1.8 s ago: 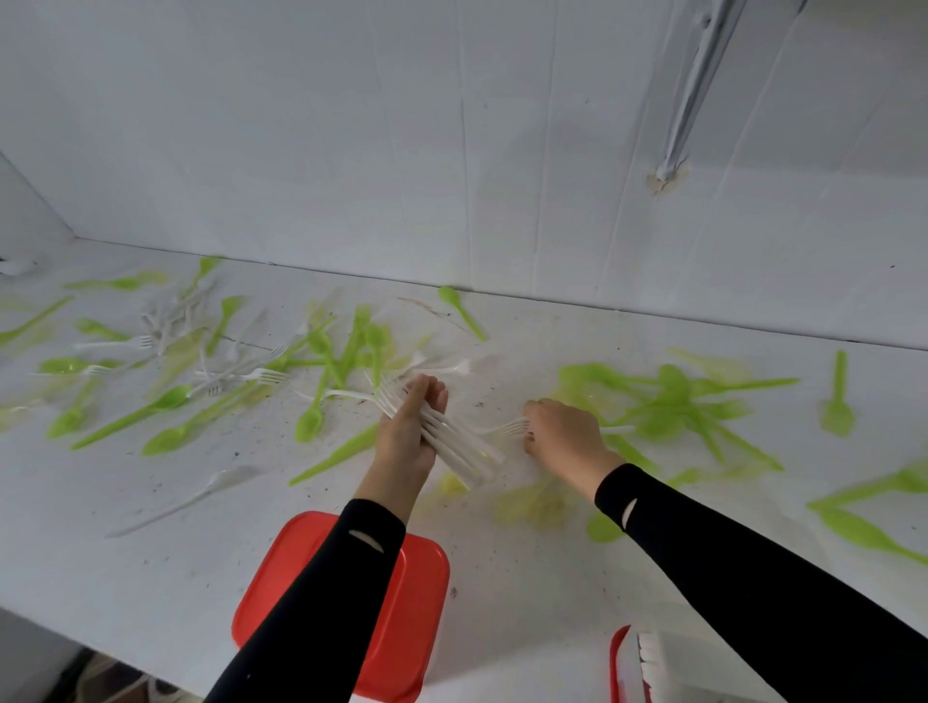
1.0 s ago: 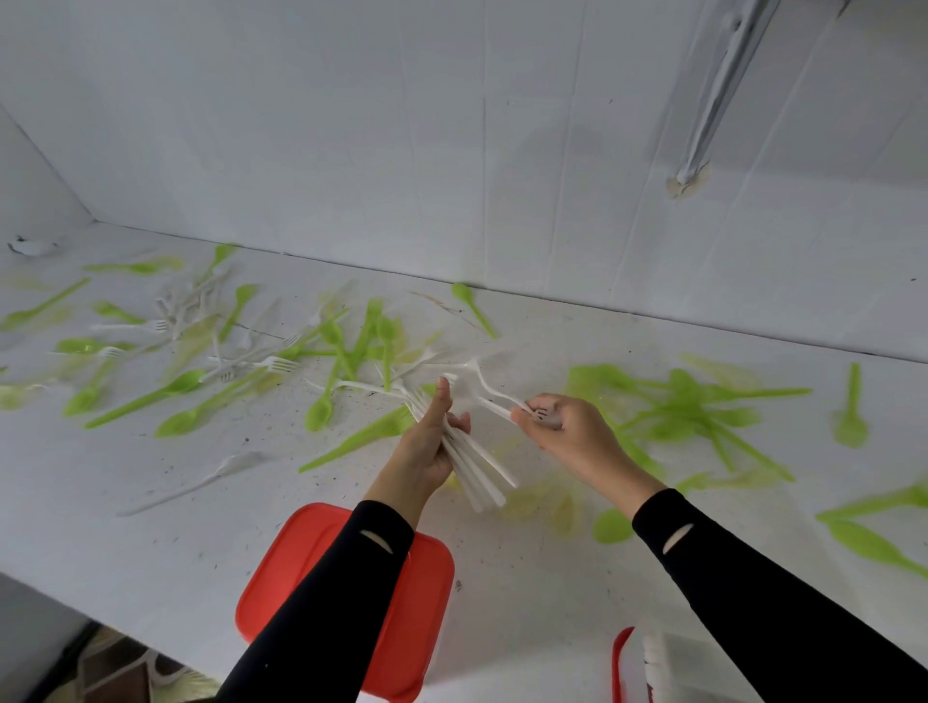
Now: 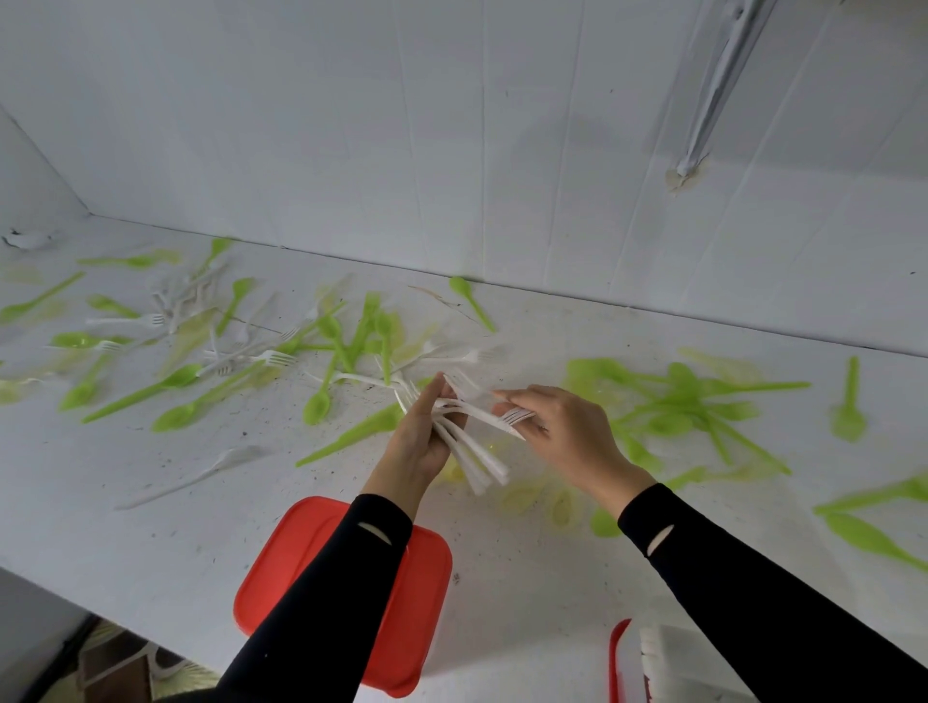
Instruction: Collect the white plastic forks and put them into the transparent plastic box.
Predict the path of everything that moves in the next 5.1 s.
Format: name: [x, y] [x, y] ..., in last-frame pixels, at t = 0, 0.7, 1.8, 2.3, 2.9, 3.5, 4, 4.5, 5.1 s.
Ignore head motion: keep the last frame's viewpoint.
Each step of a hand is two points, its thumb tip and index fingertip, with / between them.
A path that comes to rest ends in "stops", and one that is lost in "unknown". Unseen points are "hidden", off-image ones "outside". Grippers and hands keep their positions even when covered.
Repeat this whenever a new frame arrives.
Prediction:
bunch of white plastic forks: [455, 438] [461, 438] [500, 404] [674, 426] [835, 477] [840, 478] [861, 485] [842, 479] [788, 466]
white plastic fork: [483, 415] [482, 438] hidden hidden hidden hidden hidden hidden hidden
left hand: [446, 378]/[457, 382] [462, 378]/[466, 390] [509, 335]/[516, 348] [629, 328]/[654, 355] [782, 402]/[817, 431] [791, 401]/[799, 429] [848, 419]/[847, 447] [839, 407]/[823, 414] [781, 375]/[782, 379]
right hand: [512, 408]/[493, 389] [511, 419]/[513, 406] [505, 404]/[493, 361] [686, 443]/[674, 383] [842, 472]/[819, 428] [838, 497]/[816, 436] [854, 467]/[815, 427] [862, 474]/[828, 431] [828, 483]/[790, 473]

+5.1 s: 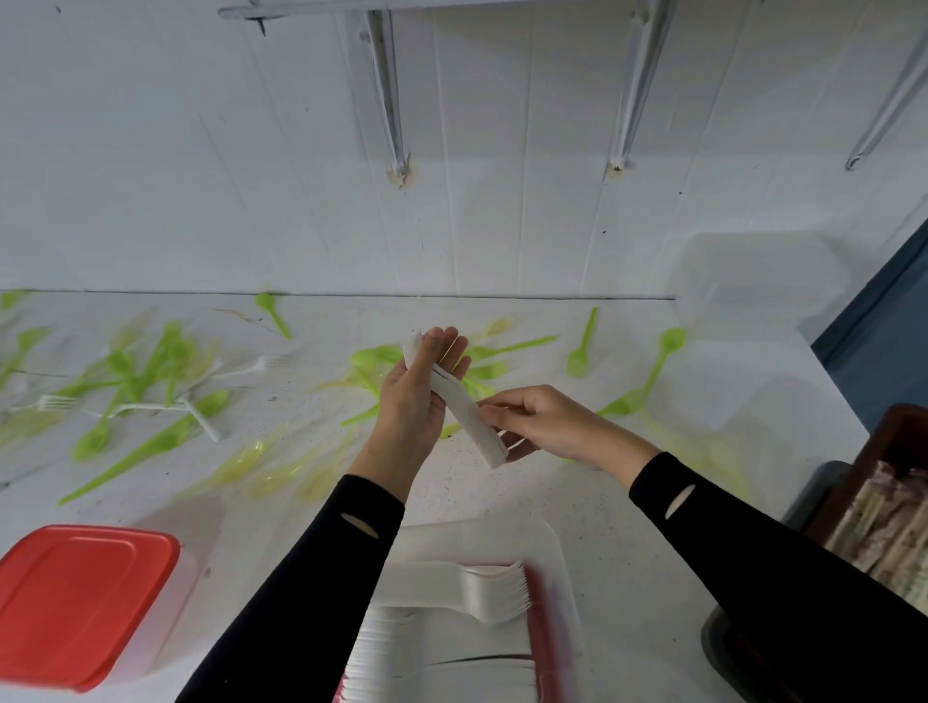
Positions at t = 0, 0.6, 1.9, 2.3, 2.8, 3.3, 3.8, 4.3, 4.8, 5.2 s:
bunch of white plastic forks: [458, 404] [446, 397] [521, 554] [451, 416] [474, 391] [476, 393] [495, 600] [479, 620] [466, 606] [466, 606]
left hand: [440, 330]/[447, 334] [383, 337]/[400, 357] [488, 569]/[501, 539] [446, 471]/[450, 457] [453, 421]/[461, 372] [469, 427]/[472, 382] [478, 628]/[494, 593] [466, 640]/[482, 604] [445, 584]/[425, 578] [217, 454]/[215, 467]
right hand: [480, 411]/[468, 411] [471, 434]/[461, 396] [510, 422]/[511, 436] [494, 378]/[486, 416] [486, 415]/[465, 408] [498, 392]/[475, 377] [497, 382]/[479, 390] [485, 413]/[480, 417] [446, 419]/[443, 421] [272, 417]/[264, 423]

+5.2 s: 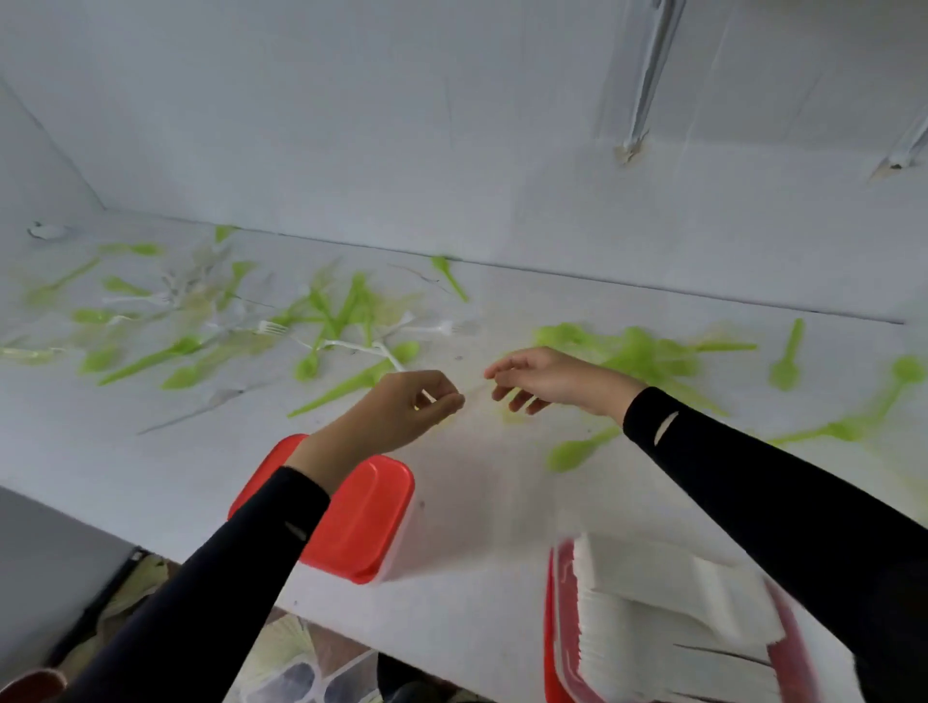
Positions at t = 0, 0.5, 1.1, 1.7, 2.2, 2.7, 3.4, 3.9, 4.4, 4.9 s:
bunch of white plastic forks: hidden hidden hidden hidden hidden [316, 345] [277, 343] [281, 353] [277, 319] [193, 361]
white plastic fork: [352, 346] [352, 346] [348, 347] [353, 282] [293, 294] [317, 358] hidden hidden hidden hidden
white plastic fork: [392, 358] [392, 358] [366, 345] [455, 327] [447, 311] [306, 333] [275, 347] hidden hidden hidden
white plastic fork: [428, 329] hidden hidden [427, 330] [428, 308] [343, 295] [305, 294] [276, 293] [284, 321] hidden
left hand: [458, 399]/[455, 410] [310, 353]/[314, 352] [330, 345]/[333, 341] [342, 302]/[346, 304] [294, 256]/[291, 267] [329, 301]/[348, 317] [295, 299]/[303, 305] [265, 290]/[279, 309] [263, 292]/[278, 297] [193, 297]/[199, 317]
right hand: [498, 373]/[485, 377] [381, 327]/[372, 328] [382, 343]/[383, 326] [452, 335]/[460, 309] [442, 308]/[447, 305] [334, 312]/[333, 308] [303, 311]/[303, 301] [292, 289]/[282, 303] [292, 297]/[279, 316] [286, 317]/[279, 333]

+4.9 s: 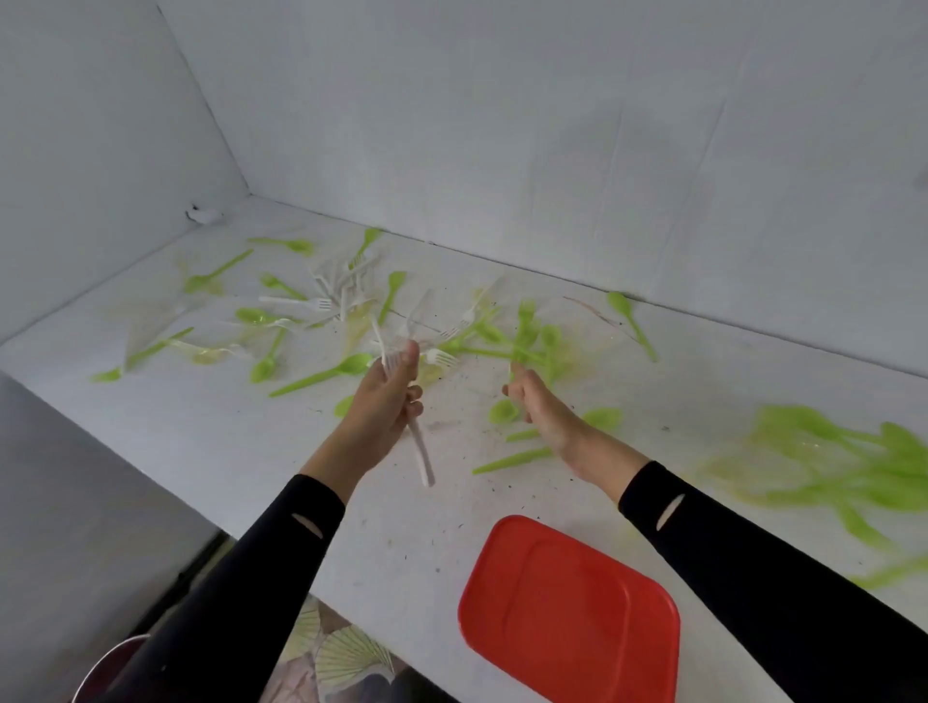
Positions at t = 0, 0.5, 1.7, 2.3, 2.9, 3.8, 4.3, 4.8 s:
bunch of white plastic forks: [407, 413] [337, 383] [436, 328] [387, 259] [399, 303] [407, 263] [615, 353] [901, 486]
small bunch of white plastic forks: hidden hidden [454, 349] [476, 314] [494, 316] [493, 286] [744, 382] outside
left hand: [418, 341]/[413, 361] [338, 335]/[346, 345] [445, 336]/[441, 328] [410, 261]/[402, 265] [414, 315]/[411, 306] [438, 256]/[426, 260] [662, 283]/[673, 295] outside
right hand: [512, 375]/[488, 385] [392, 417]/[392, 393] [447, 353]/[462, 356] [482, 281]/[482, 281] [503, 333]/[488, 317] [465, 266]/[475, 290] [712, 345]/[696, 363] outside

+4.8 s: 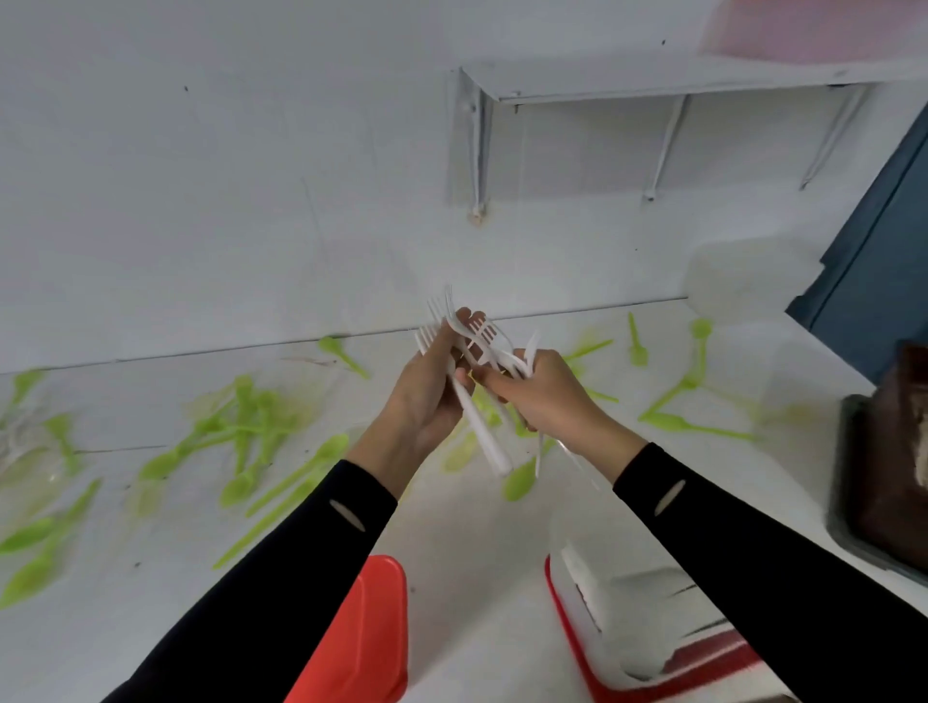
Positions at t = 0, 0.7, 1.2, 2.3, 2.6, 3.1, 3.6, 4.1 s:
bunch of white plastic forks: [461, 394] [523, 369] [585, 365] [615, 383] [614, 383] [601, 379] [601, 374] [603, 382]
small bunch of white plastic forks: [518, 373] [572, 358] [645, 345] [666, 365] [664, 366] [679, 373] [685, 392] [689, 374]
left hand: [457, 320]/[481, 322] [517, 286]/[535, 317] [545, 300]/[570, 324] [580, 317]/[612, 331] [592, 316]/[606, 335] [588, 318]/[591, 343] [572, 329]/[583, 339] [579, 325]/[589, 343]
right hand: [474, 366]/[494, 392] [537, 366]/[559, 379] [611, 356]/[644, 362] [633, 375]/[649, 384] [633, 357]/[627, 368] [642, 345]/[633, 358] [640, 341]/[627, 369] [653, 349]/[661, 353]

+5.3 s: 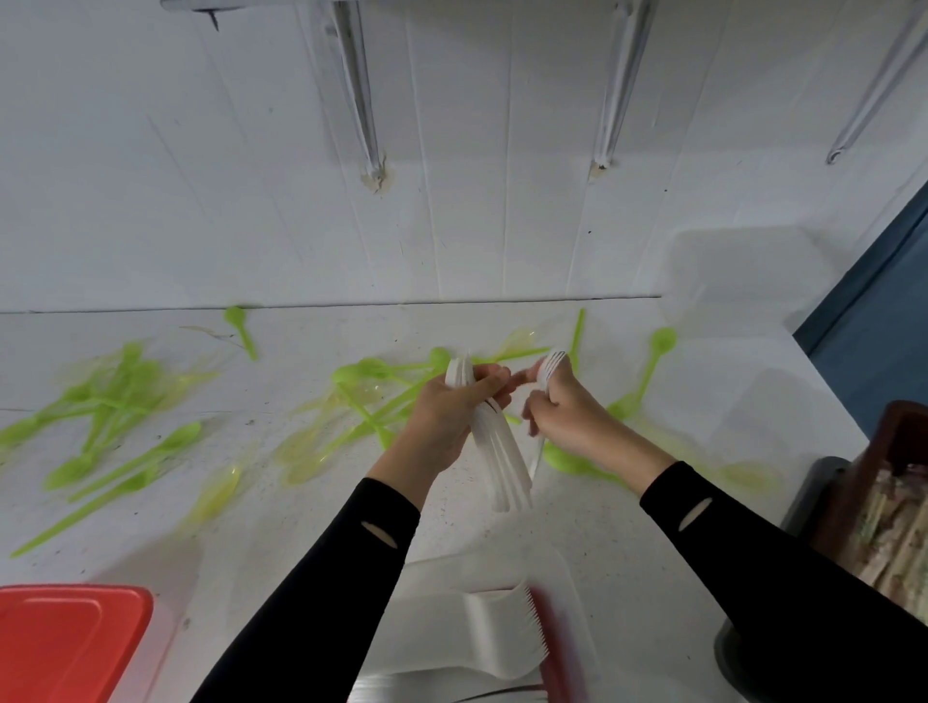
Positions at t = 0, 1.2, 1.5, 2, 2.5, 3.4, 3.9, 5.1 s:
bunch of white plastic forks: [489, 432] [467, 422] [453, 400] [449, 355] [494, 500] [486, 702] [472, 702] hidden
left hand: [505, 374]/[504, 377] [450, 331]/[462, 355] [407, 334]/[425, 352] [463, 370]/[467, 362] [491, 514]/[510, 488] outside/[478, 668] [474, 699]/[450, 659] outside
right hand: [534, 392]/[525, 382] [467, 427]/[451, 378] [469, 429]/[466, 383] [481, 398]/[461, 390] [502, 410]/[492, 423] [496, 437]/[494, 442] [434, 436]/[428, 441] outside

